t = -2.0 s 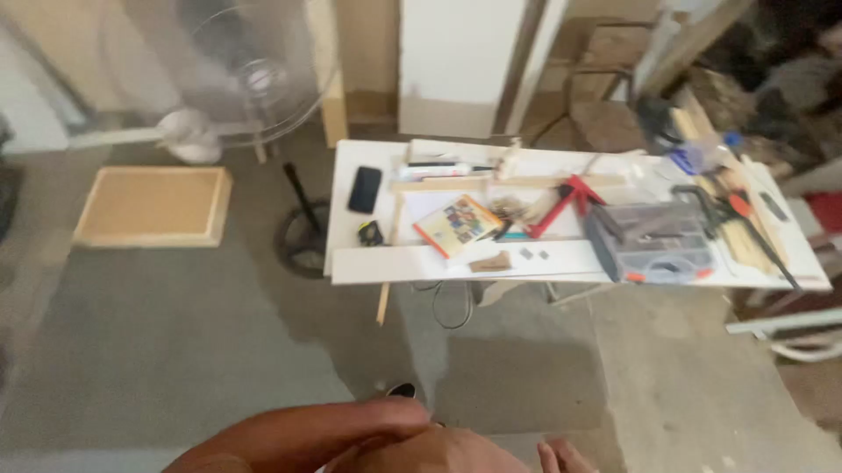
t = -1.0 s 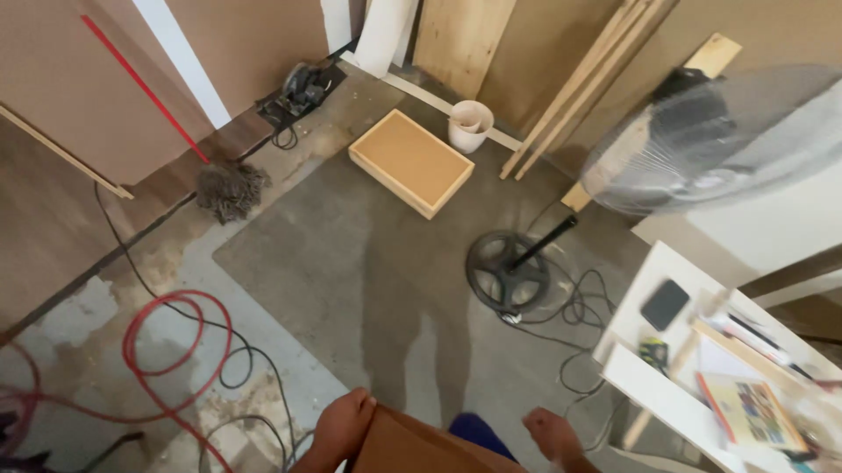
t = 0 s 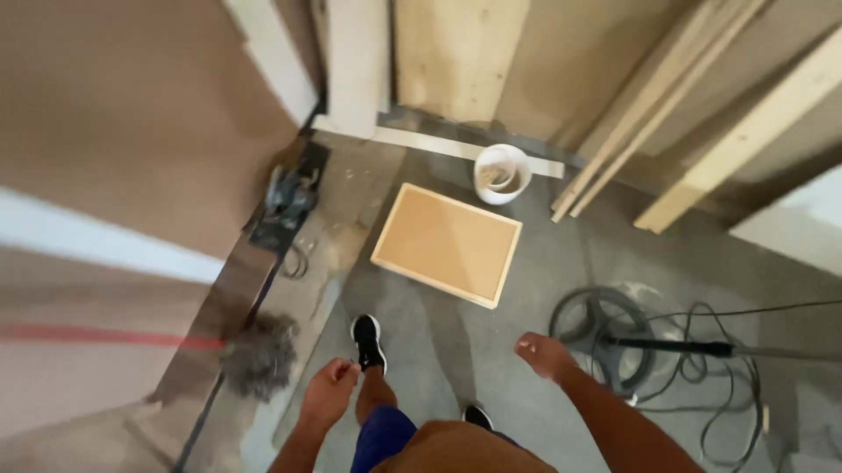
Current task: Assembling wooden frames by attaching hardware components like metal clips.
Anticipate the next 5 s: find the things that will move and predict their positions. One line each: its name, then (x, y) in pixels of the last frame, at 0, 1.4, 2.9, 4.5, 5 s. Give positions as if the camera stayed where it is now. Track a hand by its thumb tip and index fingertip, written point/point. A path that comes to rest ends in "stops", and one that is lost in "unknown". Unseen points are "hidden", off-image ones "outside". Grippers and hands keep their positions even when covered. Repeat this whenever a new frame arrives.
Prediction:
pair of wooden frames with fiberboard backing: (447, 244) (442, 245) hidden outside outside
left hand: (357, 367)/(359, 377) (386, 234)/(378, 249) unknown
right hand: (518, 351)/(520, 352) (492, 281)/(501, 292) unknown

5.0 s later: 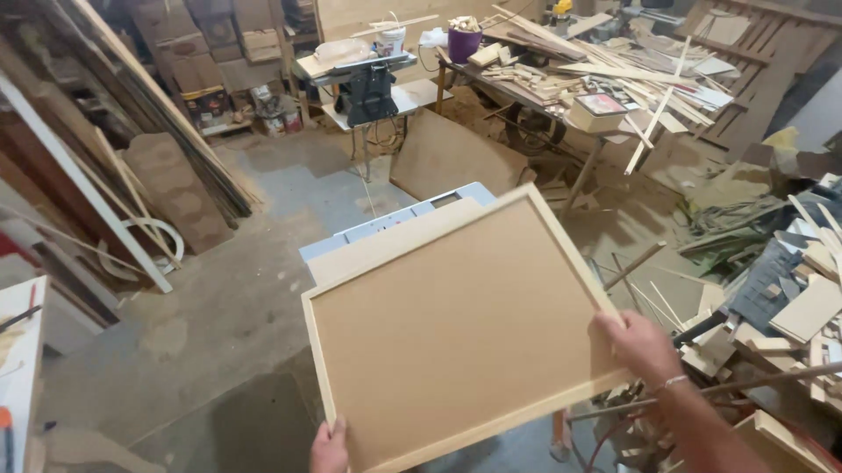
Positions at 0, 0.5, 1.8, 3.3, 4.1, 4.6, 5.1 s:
pair of wooden frames with fiberboard backing: (460, 335) (427, 200) (405, 155) (383, 183) (390, 194) (390, 201) (395, 201)
left hand: (342, 416)/(344, 433) (322, 262)/(353, 267) (319, 110)/(304, 96) (295, 163)/(316, 155) (324, 200)/(322, 195) (333, 232)/(295, 209) (330, 228)/(307, 214)
right hand: (596, 318)/(600, 337) (506, 141)/(525, 132) (520, 114)/(505, 107) (491, 81)/(470, 76) (495, 83)/(488, 94) (483, 133)/(468, 143) (470, 186)/(458, 191)

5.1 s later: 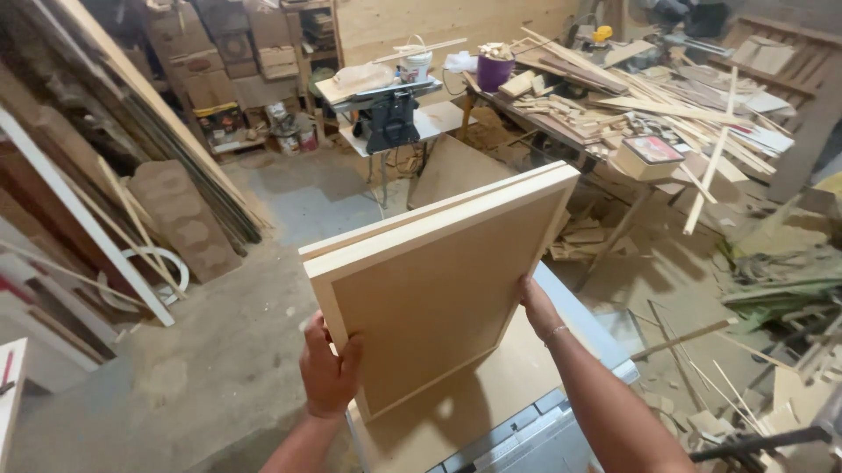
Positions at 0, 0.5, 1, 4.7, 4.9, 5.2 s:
pair of wooden frames with fiberboard backing: (434, 292) (431, 281) (457, 294) hidden (465, 345) (465, 345)
left hand: (355, 338)/(326, 313) (343, 249)/(321, 217) (343, 340)/(321, 342) outside outside outside
right hand: (527, 274)/(506, 268) (506, 286)/(494, 280) (499, 224)/(504, 226) unknown

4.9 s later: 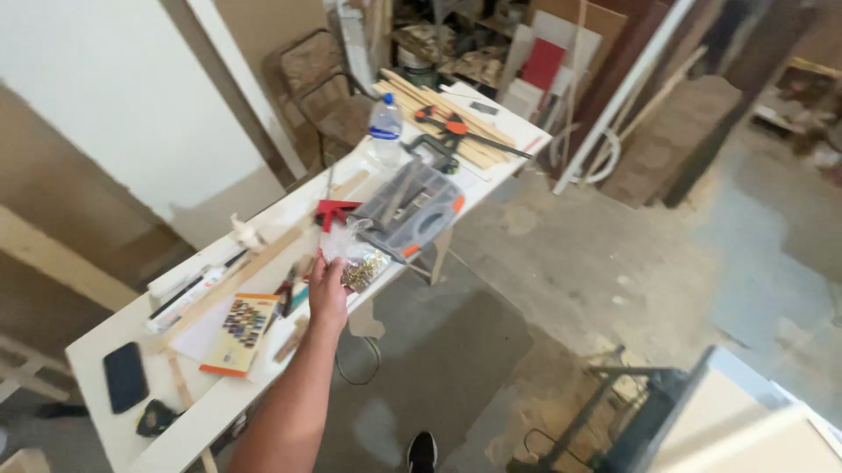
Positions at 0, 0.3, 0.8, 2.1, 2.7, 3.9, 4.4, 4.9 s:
clear plastic bag of metal hardware: (353, 259) (553, 378) outside outside outside outside outside outside
small packet of brass fittings: hidden hidden hidden (366, 271) hidden (440, 327) stops
left hand: (341, 255)/(341, 253) (537, 370)/(538, 364) (677, 471)/(678, 472) (360, 274)/(341, 266) outside outside outside outside
right hand: (619, 455)/(629, 467) outside outside outside outside outside outside outside

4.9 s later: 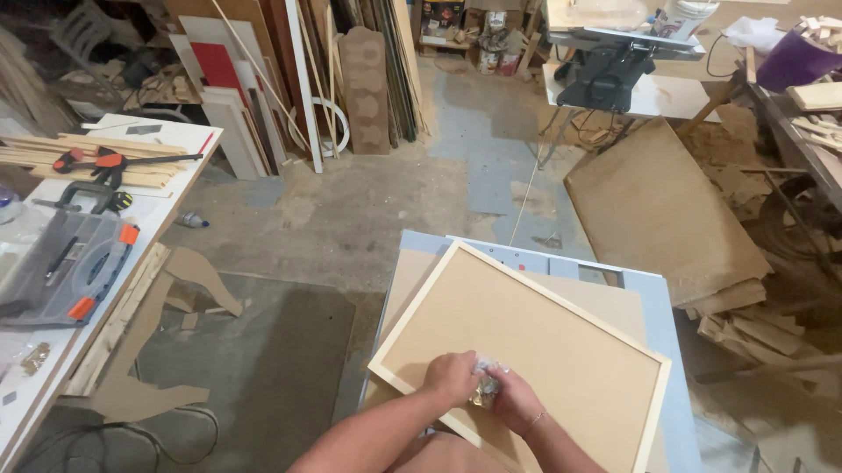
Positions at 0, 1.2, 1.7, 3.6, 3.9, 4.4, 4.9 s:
clear plastic bag of metal hardware: (484, 381) (499, 370) (494, 374) (523, 347) stops
left hand: (482, 373)/(469, 369) (486, 350)/(495, 365) (482, 364)/(486, 366) (480, 360)/(481, 363) (485, 371)/(485, 370) (479, 369)/(482, 364) (473, 357)/(474, 354)
right hand: (485, 367)/(474, 366) (505, 368)/(493, 361) (493, 364)/(495, 362) (781, 424)/(672, 432) (493, 366)/(494, 349) (527, 370)/(524, 370) (522, 370)/(517, 388)

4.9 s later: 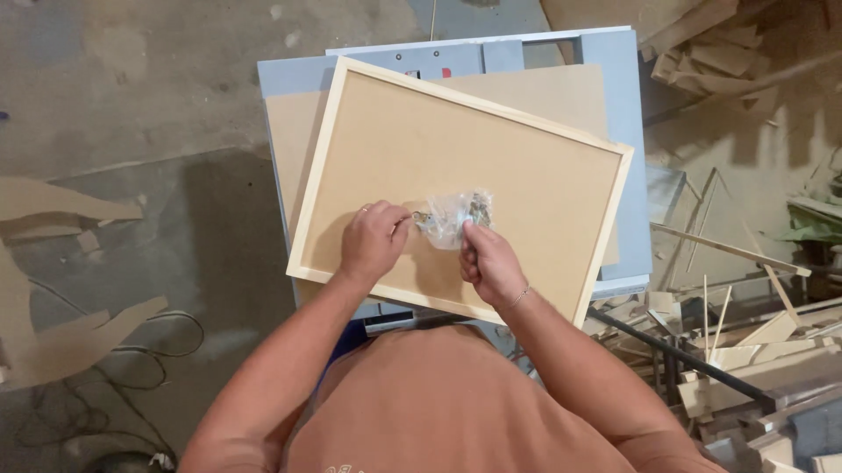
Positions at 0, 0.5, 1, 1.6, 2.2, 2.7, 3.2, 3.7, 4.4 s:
clear plastic bag of metal hardware: (457, 218) (455, 213) (453, 213) (461, 220) (470, 231) (475, 225) (478, 219) (478, 227) (474, 233)
left hand: (407, 223)/(408, 218) (425, 234)/(416, 227) (411, 215)/(416, 215) (431, 229)/(426, 233) (445, 252)/(439, 258) (440, 253)/(435, 241) (448, 249)/(448, 243) (446, 243)/(449, 237) (437, 220)/(443, 223)
right hand: (468, 221)/(465, 243) (444, 237)/(448, 232) (446, 231)/(444, 233) (460, 242)/(459, 247) (486, 228)/(485, 247) (464, 250)/(469, 233) (463, 255)/(461, 246) (475, 253)/(479, 260) (475, 253)/(478, 256)

